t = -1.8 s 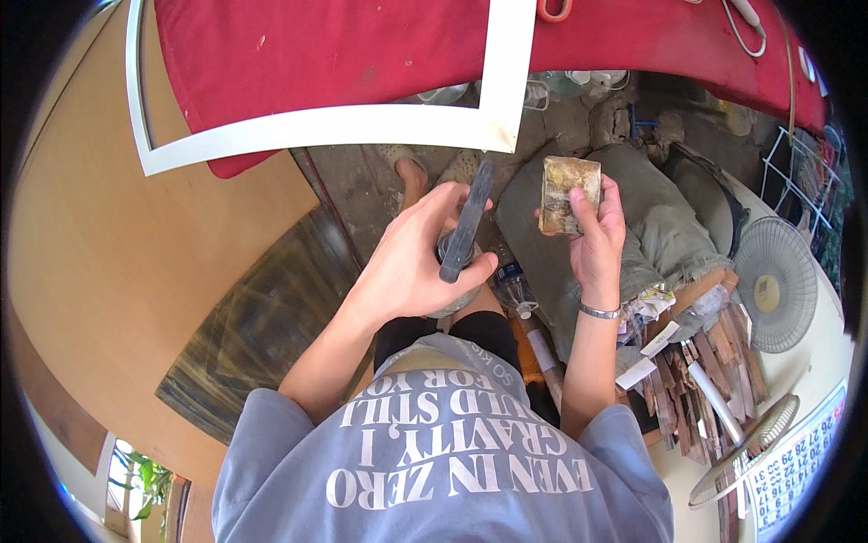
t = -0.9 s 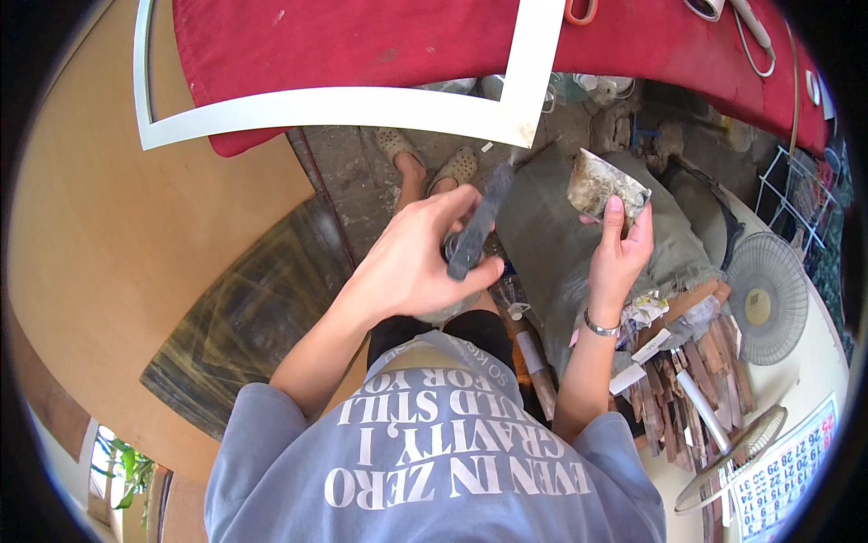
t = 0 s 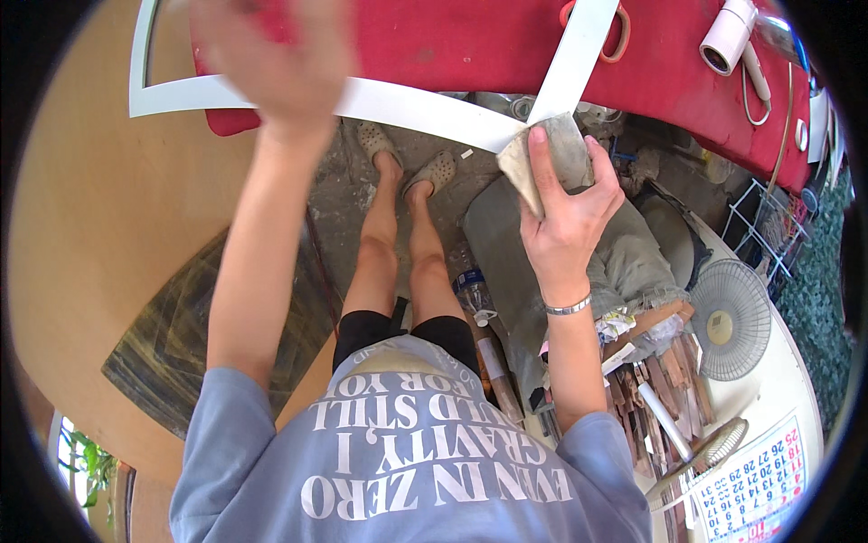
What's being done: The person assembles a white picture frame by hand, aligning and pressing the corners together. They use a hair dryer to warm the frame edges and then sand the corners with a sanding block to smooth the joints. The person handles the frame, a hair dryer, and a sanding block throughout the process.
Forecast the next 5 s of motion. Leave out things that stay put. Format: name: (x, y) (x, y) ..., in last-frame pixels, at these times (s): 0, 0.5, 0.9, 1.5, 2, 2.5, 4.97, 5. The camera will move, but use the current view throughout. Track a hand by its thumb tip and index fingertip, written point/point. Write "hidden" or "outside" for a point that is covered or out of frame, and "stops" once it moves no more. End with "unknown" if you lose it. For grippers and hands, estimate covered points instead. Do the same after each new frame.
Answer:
worn gray sanding block: (545, 162) (559, 187) (546, 169) (544, 172) (544, 175) (537, 150) (545, 157) (542, 149)

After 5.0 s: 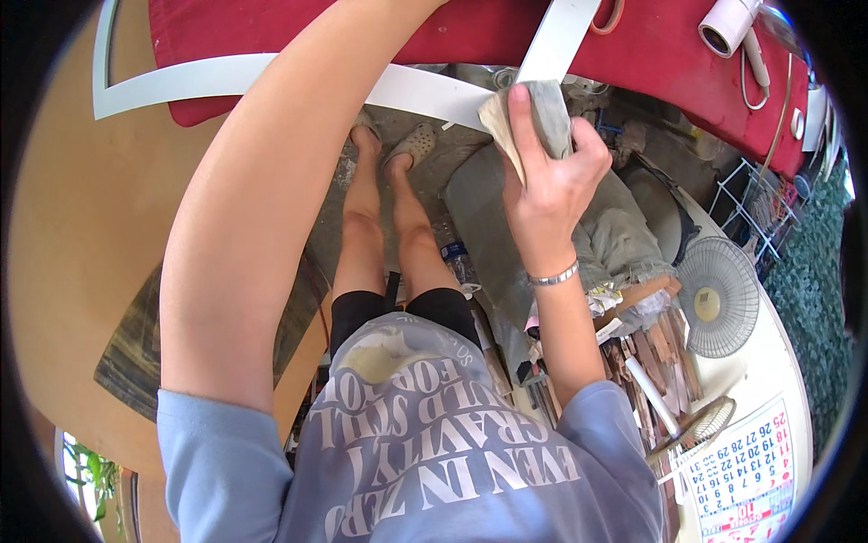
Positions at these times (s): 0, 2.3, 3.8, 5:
worn gray sanding block: (526, 124) (526, 129) (513, 122) (519, 143)

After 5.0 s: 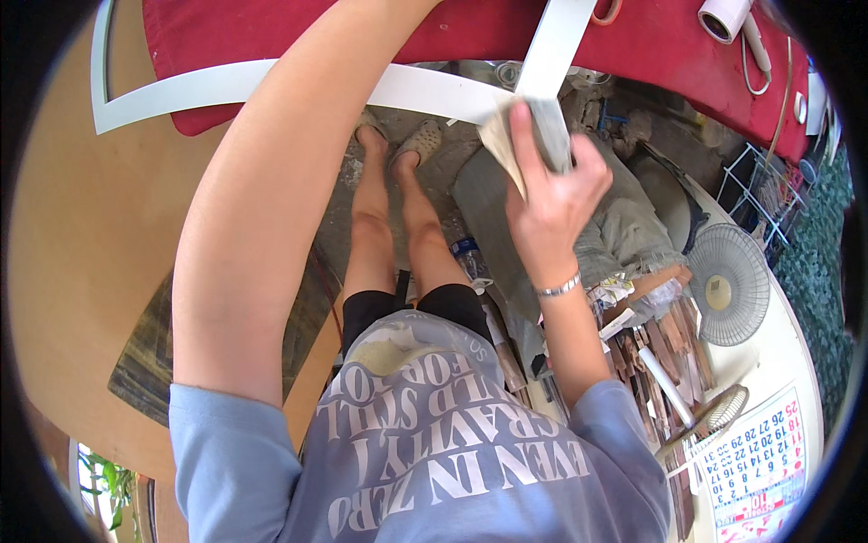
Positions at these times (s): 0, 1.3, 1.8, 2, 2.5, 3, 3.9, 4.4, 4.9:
worn gray sanding block: (526, 137) (529, 120) (544, 158) (535, 114) (534, 136) (544, 203) (551, 213) (553, 213) (549, 204)
left hand: outside outside outside outside outside (489, 189)/(500, 92) (477, 172)/(485, 104) (484, 176)/(495, 112) (494, 187)/(515, 124)
right hand: (519, 164)/(508, 110) (527, 165)/(516, 109) (525, 167)/(527, 114) (519, 156)/(524, 106) (519, 167)/(519, 112) (520, 217)/(536, 188) (538, 218)/(544, 207) (537, 219)/(548, 197) (534, 210)/(546, 185)

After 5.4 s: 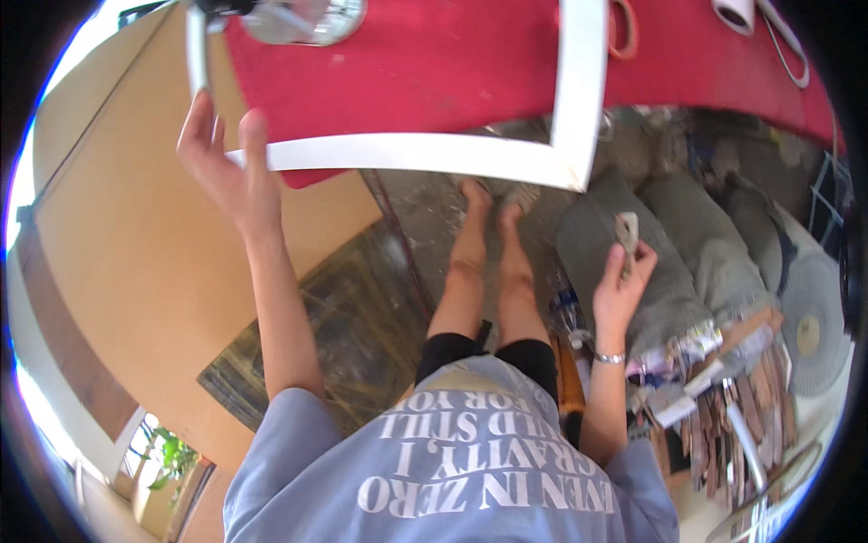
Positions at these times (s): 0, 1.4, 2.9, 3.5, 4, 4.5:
clear spray bottle with black trigger: (292, 19) (521, 294) hidden hidden hidden hidden
worn gray sanding block: (627, 238) (645, 227) (594, 203) (584, 196) (573, 159) (597, 204)
left hand: (265, 107)/(204, 94) (552, 281)/(544, 239) outside outside outside outside
right hand: (616, 247)/(618, 240) (625, 237)/(637, 209) (583, 209)/(561, 157) (578, 207)/(555, 157) (581, 205)/(558, 157) (592, 219)/(572, 171)

